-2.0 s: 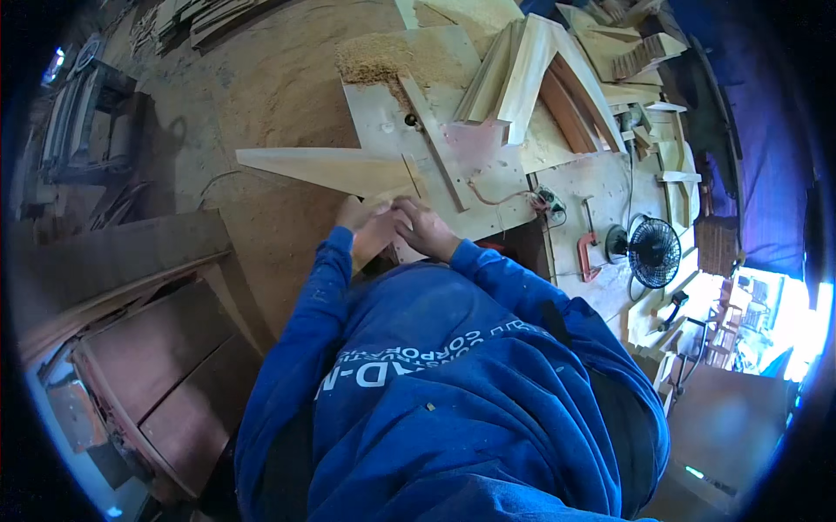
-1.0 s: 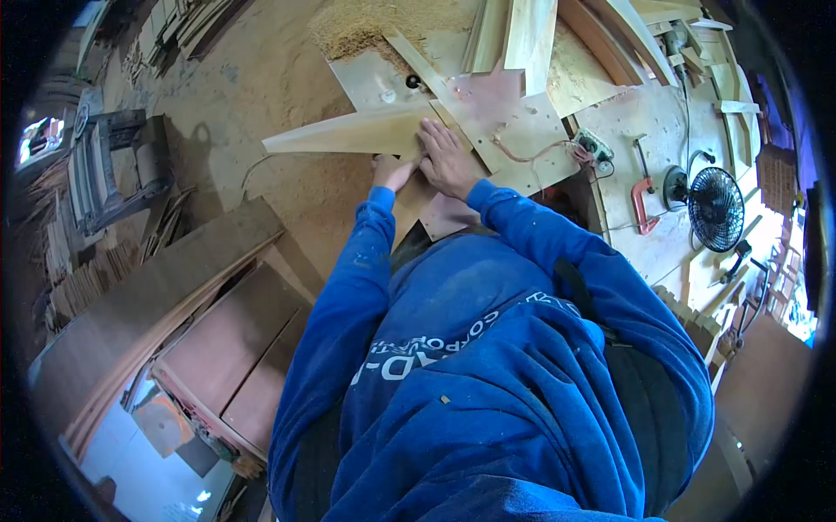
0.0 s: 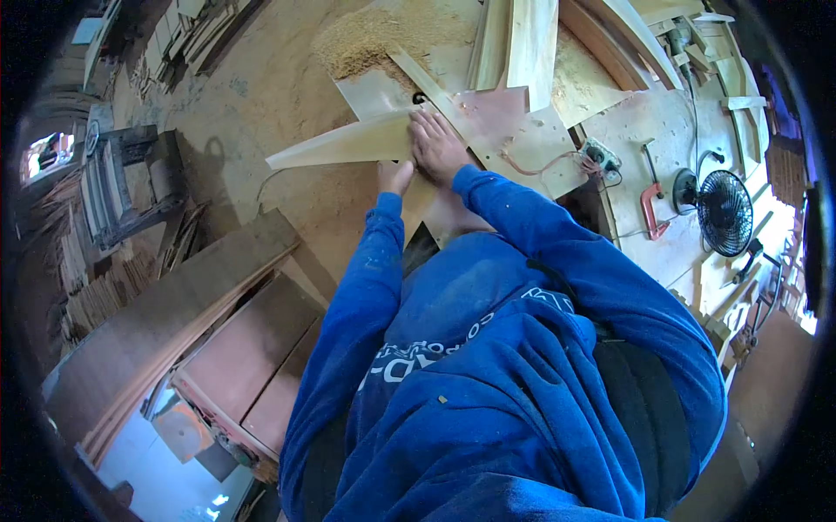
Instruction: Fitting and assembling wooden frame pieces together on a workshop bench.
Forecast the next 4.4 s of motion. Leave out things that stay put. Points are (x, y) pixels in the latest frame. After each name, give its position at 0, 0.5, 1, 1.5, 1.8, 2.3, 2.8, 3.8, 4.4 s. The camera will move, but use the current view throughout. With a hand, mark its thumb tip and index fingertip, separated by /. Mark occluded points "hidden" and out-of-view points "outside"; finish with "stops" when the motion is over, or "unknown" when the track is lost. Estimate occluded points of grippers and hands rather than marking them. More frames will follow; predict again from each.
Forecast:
V-shaped wooden frame piece: (395, 141) (392, 139) (387, 138) (386, 138) (384, 139) (381, 138) (379, 135) (378, 132) (373, 128)
left hand: (405, 157)/(396, 146) (406, 156)/(399, 142) (400, 153)/(395, 141) (399, 158)/(393, 144) (396, 159)/(391, 143) (396, 151)/(389, 142) (397, 151)/(384, 142) (397, 149)/(385, 137) (390, 149)/(379, 140)
right hand: (416, 142)/(413, 123) (414, 141)/(411, 120) (409, 142)/(405, 120) (407, 141)/(406, 120) (406, 139)/(406, 119) (403, 140)/(403, 121) (399, 139)/(401, 120) (396, 139)/(397, 117) (394, 131)/(395, 111)

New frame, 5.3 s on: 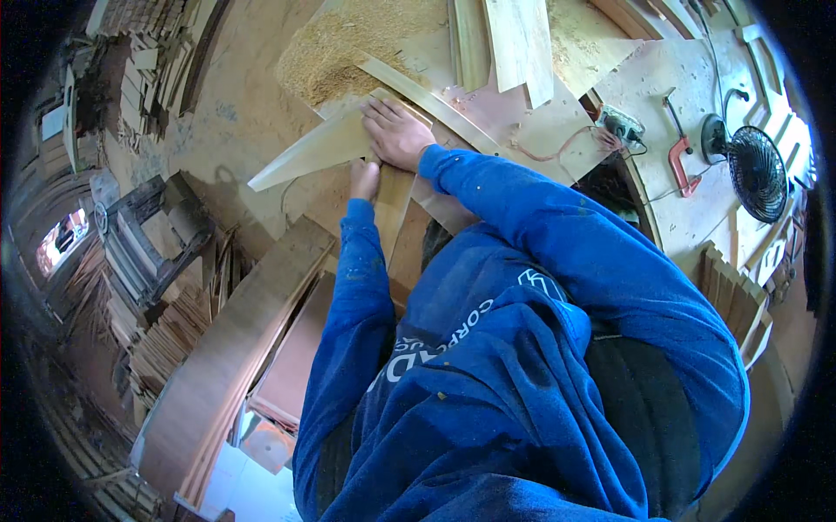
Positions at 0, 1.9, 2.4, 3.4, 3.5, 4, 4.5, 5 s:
V-shaped wooden frame piece: (351, 138) (340, 132) (337, 129) (332, 125) (327, 126) (328, 117) (356, 209) (346, 269)
left hand: (376, 156)/(369, 144) (364, 148)/(361, 139) (360, 143)/(357, 136) (354, 139)/(355, 135) (355, 136)/(358, 135) (352, 119)/(351, 115) (341, 208)/(359, 202) (337, 273)/(364, 278)
right hand: (374, 140)/(368, 117) (358, 130)/(354, 108) (356, 129)/(351, 106) (347, 124)/(342, 101) (344, 121)/(338, 100) (340, 112)/(331, 93) (410, 225)/(405, 217) (367, 253)/(350, 231)

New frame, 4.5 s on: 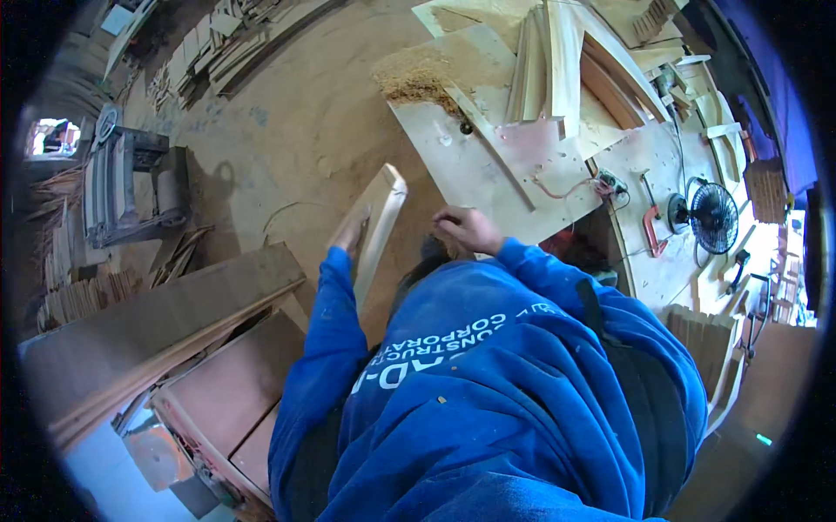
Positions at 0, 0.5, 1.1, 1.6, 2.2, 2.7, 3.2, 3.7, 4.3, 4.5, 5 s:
V-shaped wooden frame piece: (375, 215) (355, 257) (382, 257) (401, 246) (410, 236) (403, 253) (427, 202) (456, 204) (452, 199) (455, 192) (444, 177)
left hand: (365, 205)/(377, 213) (344, 258)/(369, 272) (367, 250)/(393, 257) (388, 246)/(400, 244) (401, 246)/(409, 243) (387, 264)/(424, 276) (452, 232)/(425, 226) (482, 230)/(460, 233) (472, 221)/(455, 225) (473, 215)/(455, 217) (469, 200)/(452, 196)
right hand: (441, 222)/(436, 216) (403, 225)/(393, 201) (404, 264)/(400, 237) (433, 244)/(436, 237) (470, 213)/(472, 216) (464, 218)/(455, 216) (491, 214)/(490, 209) (493, 248)/(481, 211) (492, 237)/(483, 203) (493, 233)/(484, 198) unknown

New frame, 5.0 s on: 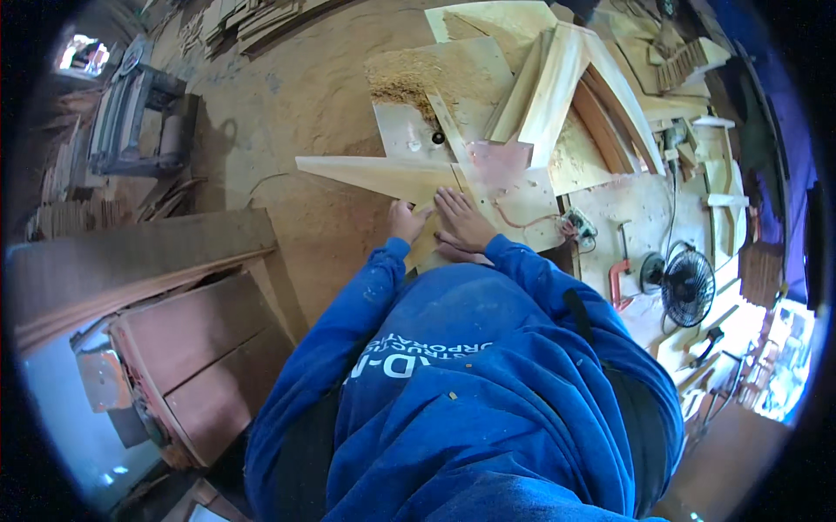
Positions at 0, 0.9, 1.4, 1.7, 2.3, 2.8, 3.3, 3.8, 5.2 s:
V-shaped wooden frame piece: (413, 183) (416, 157) (416, 158) (417, 157) (414, 156) (411, 146) (411, 139) (405, 136) (403, 128)
left hand: (431, 210)/(417, 203) (430, 178)/(408, 172) (428, 179)/(406, 174) (428, 179)/(406, 173) (423, 174)/(399, 169) (421, 165)/(398, 160) (418, 159)/(397, 155) (408, 152)/(390, 150) (404, 144)/(387, 139)

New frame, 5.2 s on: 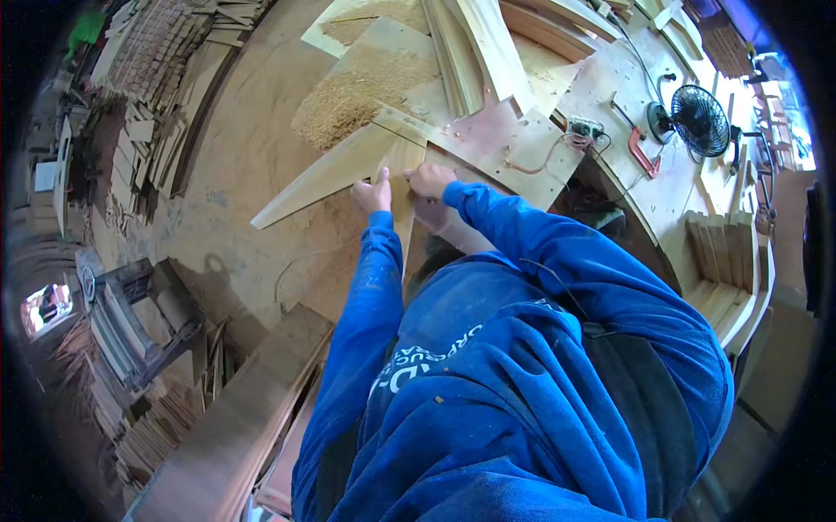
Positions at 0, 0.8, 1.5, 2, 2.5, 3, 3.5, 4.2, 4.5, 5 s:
V-shaped wooden frame piece: (371, 157) (366, 155) (353, 153) (361, 189) (373, 278) (397, 275) (403, 274) (427, 290) (433, 297) (447, 310)
left hand: (384, 170)/(365, 176) (380, 167)/(360, 176) (368, 164)/(356, 183) (363, 203)/(361, 218) (375, 299)/(392, 308) (375, 279)/(409, 306) (387, 286)/(421, 305) (400, 300)/(437, 310) (405, 311)/(436, 312) (429, 320)/(457, 311)
right hand: (402, 174)/(420, 184) (399, 172)/(417, 182) (387, 167)/(406, 180) (401, 221)/(421, 227) (429, 225)/(429, 228) (430, 257)/(407, 228) (431, 236)/(419, 237) (450, 269)/(443, 265) (466, 276)/(456, 276) (494, 293)/(484, 281)

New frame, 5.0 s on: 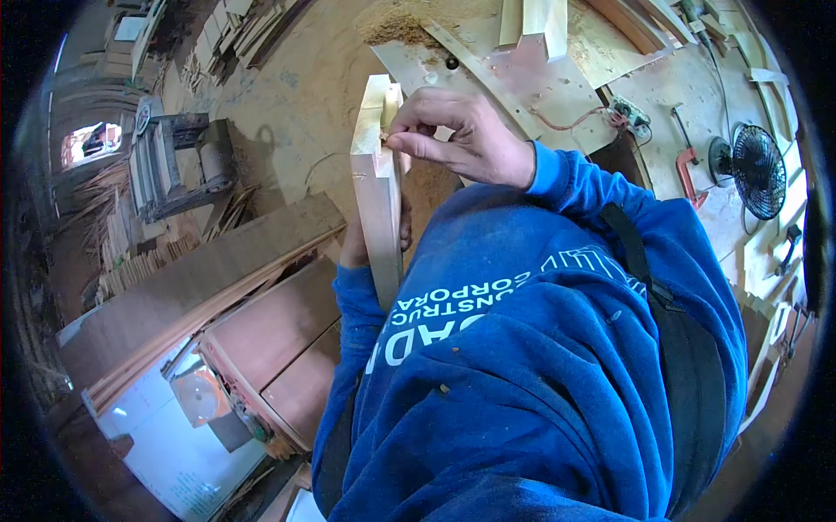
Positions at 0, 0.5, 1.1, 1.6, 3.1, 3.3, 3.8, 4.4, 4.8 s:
V-shaped wooden frame piece: (378, 170) (385, 178) (407, 154) (426, 124) (419, 94) (414, 89) (405, 81) (397, 78) (393, 79)
left hand: (372, 187)/(407, 199) (385, 198)/(416, 200) (400, 182)/(409, 180) (454, 166)/(428, 149) (425, 105)/(410, 114) (420, 101)/(410, 110) (408, 92)/(401, 99) (402, 83)/(395, 94) (398, 87)/(395, 94)
right hand: (403, 147)/(400, 136) (407, 148)/(404, 141) (453, 118)/(441, 107) (461, 153)/(456, 121) (442, 129)/(447, 95) (430, 128)/(436, 93) (420, 116)/(425, 82) unknown

